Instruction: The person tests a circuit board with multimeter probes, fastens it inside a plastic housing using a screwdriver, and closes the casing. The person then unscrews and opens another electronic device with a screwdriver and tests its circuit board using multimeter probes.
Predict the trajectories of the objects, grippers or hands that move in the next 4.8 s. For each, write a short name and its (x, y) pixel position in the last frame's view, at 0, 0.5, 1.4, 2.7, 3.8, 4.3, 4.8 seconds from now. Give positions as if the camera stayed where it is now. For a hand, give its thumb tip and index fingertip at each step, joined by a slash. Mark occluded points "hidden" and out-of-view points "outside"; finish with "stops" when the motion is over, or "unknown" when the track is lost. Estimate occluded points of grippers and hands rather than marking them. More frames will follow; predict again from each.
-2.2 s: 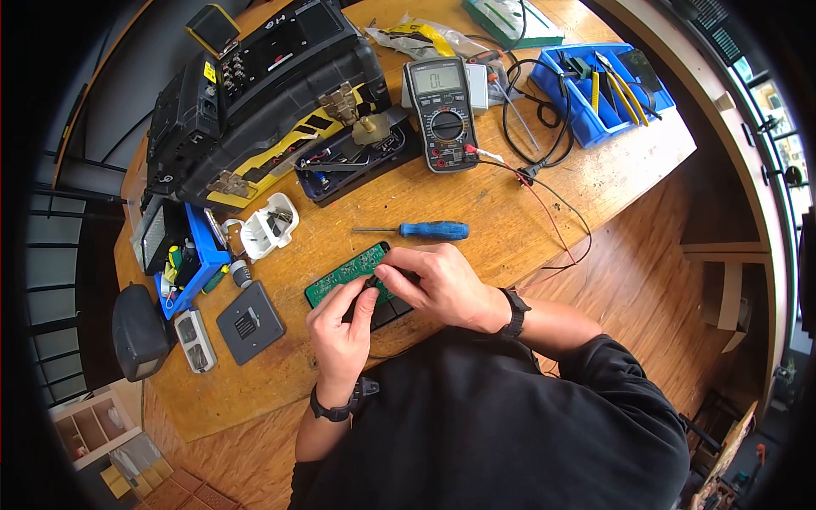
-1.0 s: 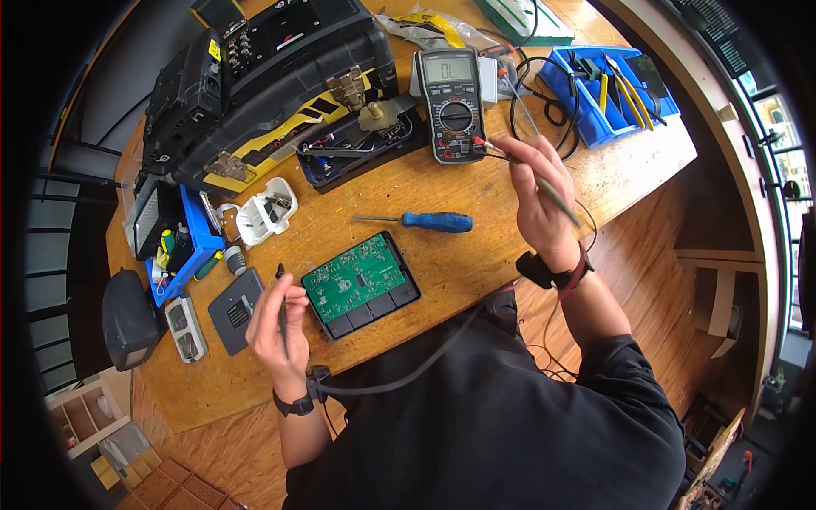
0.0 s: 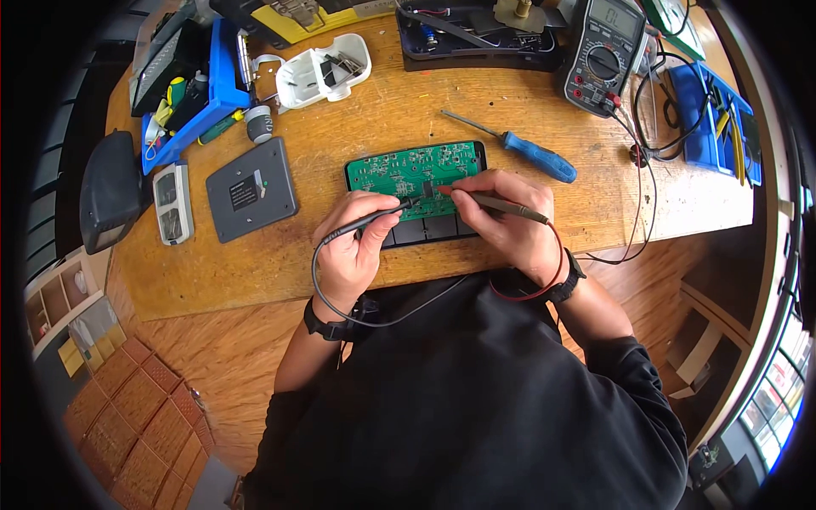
right hand: (453, 199)/(457, 189) (457, 200)/(462, 190) (456, 203)/(461, 193) (454, 197)/(460, 190) (461, 204)/(466, 206) stops

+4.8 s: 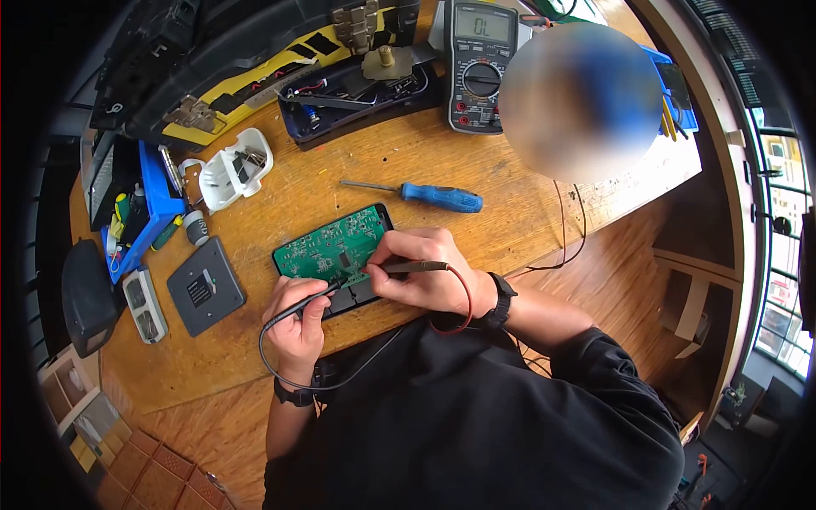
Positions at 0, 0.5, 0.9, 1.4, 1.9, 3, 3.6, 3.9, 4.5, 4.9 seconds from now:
black multimeter probe: (301, 303) (300, 303) (301, 301) (307, 296) (203, 347) (333, 292) (350, 319) (376, 291) (116, 406) hidden
red-tipped multimeter probe: (405, 268) (405, 267) (464, 248) (584, 229) (636, 106) (432, 239) (405, 267) (382, 232) (77, 288) hidden
left hand: (328, 294)/(320, 284) (326, 294)/(319, 283) (322, 292)/(317, 283) (311, 293)/(312, 281) (240, 364)/(220, 337) (336, 300)/(327, 279) (373, 321)/(352, 298) (437, 316)/(395, 291) (153, 450)/(201, 433) unknown
right hand: (371, 272)/(379, 267) (370, 272)/(380, 267) (432, 246)/(426, 229) (569, 219)/(583, 203) (614, 108)/(622, 87) (410, 243)/(405, 228) (398, 278)/(391, 252) (392, 278)/(375, 221) (445, 382)/(429, 323) (530, 276)/(528, 263)

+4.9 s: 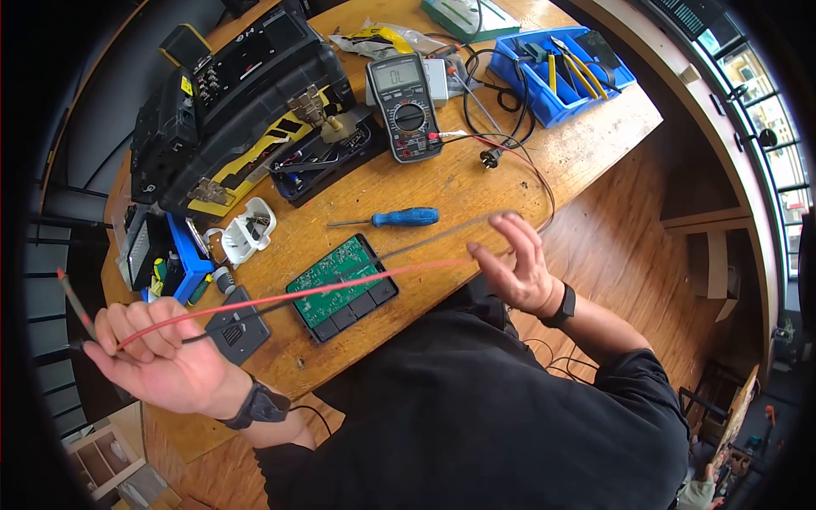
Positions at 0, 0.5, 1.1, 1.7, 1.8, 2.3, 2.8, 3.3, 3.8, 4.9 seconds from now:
black multimeter probe: (92, 347) (62, 392) (87, 385) (303, 279) (305, 276) (279, 330) (297, 314) (301, 301) (302, 324) (313, 322)
red-tipped multimeter probe: (79, 306) (67, 374) (75, 394) (310, 272) (315, 271) (321, 248) (374, 261) (342, 279) (343, 290) (392, 283)
left hand: (88, 340)/(120, 352) (55, 367)/(74, 371) (91, 350)/(110, 345) (277, 282)/(281, 269) (281, 278)/(284, 266) (288, 298)/(285, 280) (280, 316)/(279, 287) (314, 321)/(301, 305) (329, 313)/(319, 299) (337, 305)/(327, 301)
right hand: (488, 258)/(473, 243) (434, 198)/(432, 184) (337, 205)/(352, 190) (318, 280)/(321, 253) (325, 291)/(323, 265) (326, 265)/(331, 252) (362, 272)/(351, 269) (331, 302)/(322, 286) (340, 307)/(318, 293) (369, 289)/(369, 285)

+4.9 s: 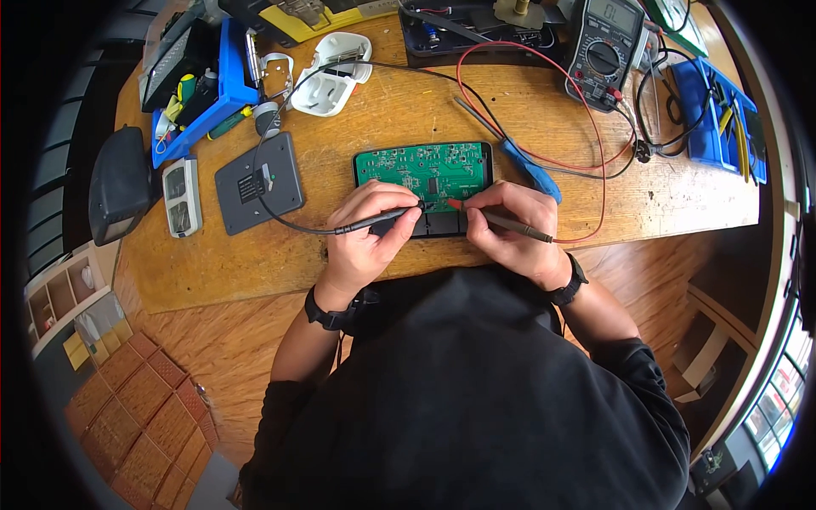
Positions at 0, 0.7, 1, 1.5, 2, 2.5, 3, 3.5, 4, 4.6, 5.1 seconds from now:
black multimeter probe: (377, 219) (376, 222) (375, 221) (381, 217) (393, 214) (405, 218) (428, 225) (432, 218) (437, 215) (416, 222) (380, 182)
red-tipped multimeter probe: (502, 221) (506, 224) (505, 224) (509, 221) (514, 221) (508, 193) (485, 213) (484, 207) (515, 216) (501, 199) (498, 203)
left hand: (418, 211)/(410, 202) (419, 212)/(409, 207) (419, 213)/(409, 208) (420, 213)/(411, 201) (429, 211)/(424, 195) (439, 215)/(431, 199) (449, 221)/(449, 203) (451, 216)/(452, 198) (461, 213)/(456, 200) (456, 209)/(448, 195) (426, 179)/(418, 162)
right hand: (469, 211)/(473, 207) (469, 215)/(475, 214) (469, 215)/(476, 215) (473, 209)/(480, 209) (481, 205)/(491, 209) (471, 202)/(478, 196) (463, 211)/(465, 198) (461, 215)/(468, 194) (480, 212)/(490, 201) (473, 200)/(483, 189) (474, 194)/(483, 179)

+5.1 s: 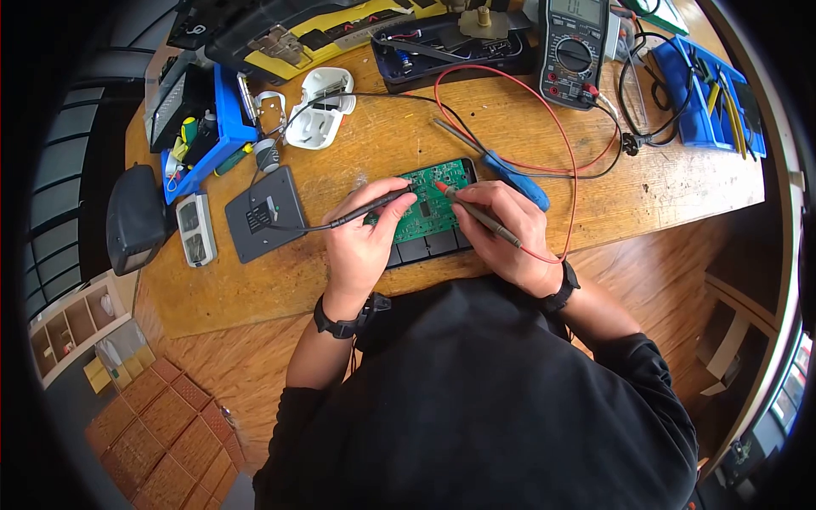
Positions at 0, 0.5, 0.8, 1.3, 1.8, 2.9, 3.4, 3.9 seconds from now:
black multimeter probe: (370, 207) (372, 204) (380, 200) (380, 203) (381, 200) (384, 201) (313, 216) (325, 244)
red-tipped multimeter probe: (481, 215) (473, 218) (476, 214) (477, 215) (478, 212) (500, 213) (494, 231) (426, 245)
left hand: (413, 199)/(403, 184) (412, 194)/(404, 179) (413, 194)/(407, 177) (415, 193)/(412, 176) (415, 191)/(411, 173) (420, 188)/(412, 171) (354, 204)/(353, 195) (352, 232)/(348, 227)
right hand: (458, 209)/(463, 195) (452, 216)/(455, 201) (457, 209)/(460, 193) (459, 211)/(461, 196) (460, 209)/(464, 193) (476, 199)/(483, 189) (467, 216)/(470, 205) (400, 242)/(399, 231)

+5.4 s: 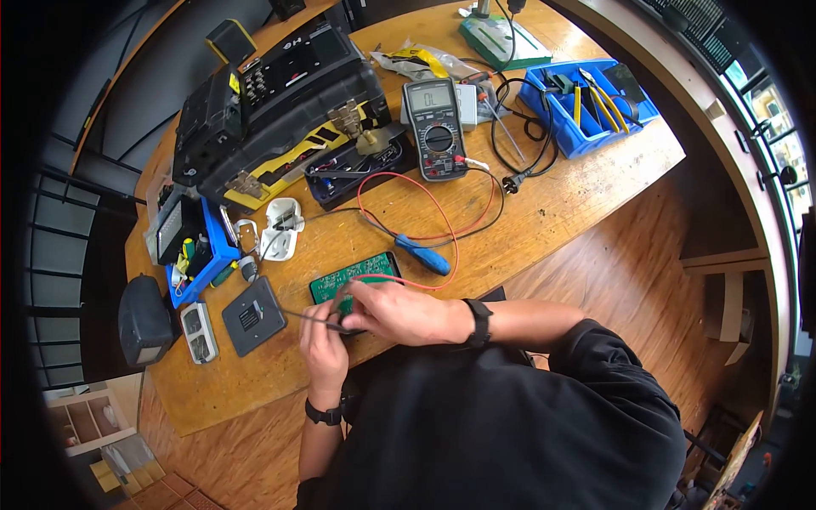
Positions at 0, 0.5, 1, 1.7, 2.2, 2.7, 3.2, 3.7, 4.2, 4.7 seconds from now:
black multimeter probe: (339, 328) (297, 336) (298, 331) (295, 326) (296, 325) (297, 327) hidden hidden hidden (303, 324)
red-tipped multimeter probe: (339, 300) (305, 313) (310, 309) (309, 306) (308, 305) (309, 304) hidden hidden hidden (317, 300)
left hand: (331, 317)/(330, 302) (305, 322)/(301, 318) (308, 319)/(306, 315) (305, 317)/(304, 313) (305, 316)/(305, 312) (305, 318)/(303, 314) (394, 226)/(392, 211) (452, 219)/(449, 205) (446, 230)/(440, 215) (315, 314)/(313, 313)
right hand: (349, 327)/(350, 302) (458, 154)/(465, 146) (452, 163)/(461, 159) (438, 144)/(445, 135) (437, 143)/(442, 136) (431, 148)/(433, 147) (417, 147)/(420, 138) (417, 146)/(420, 135) (414, 141)/(417, 131) (440, 148)/(442, 147)

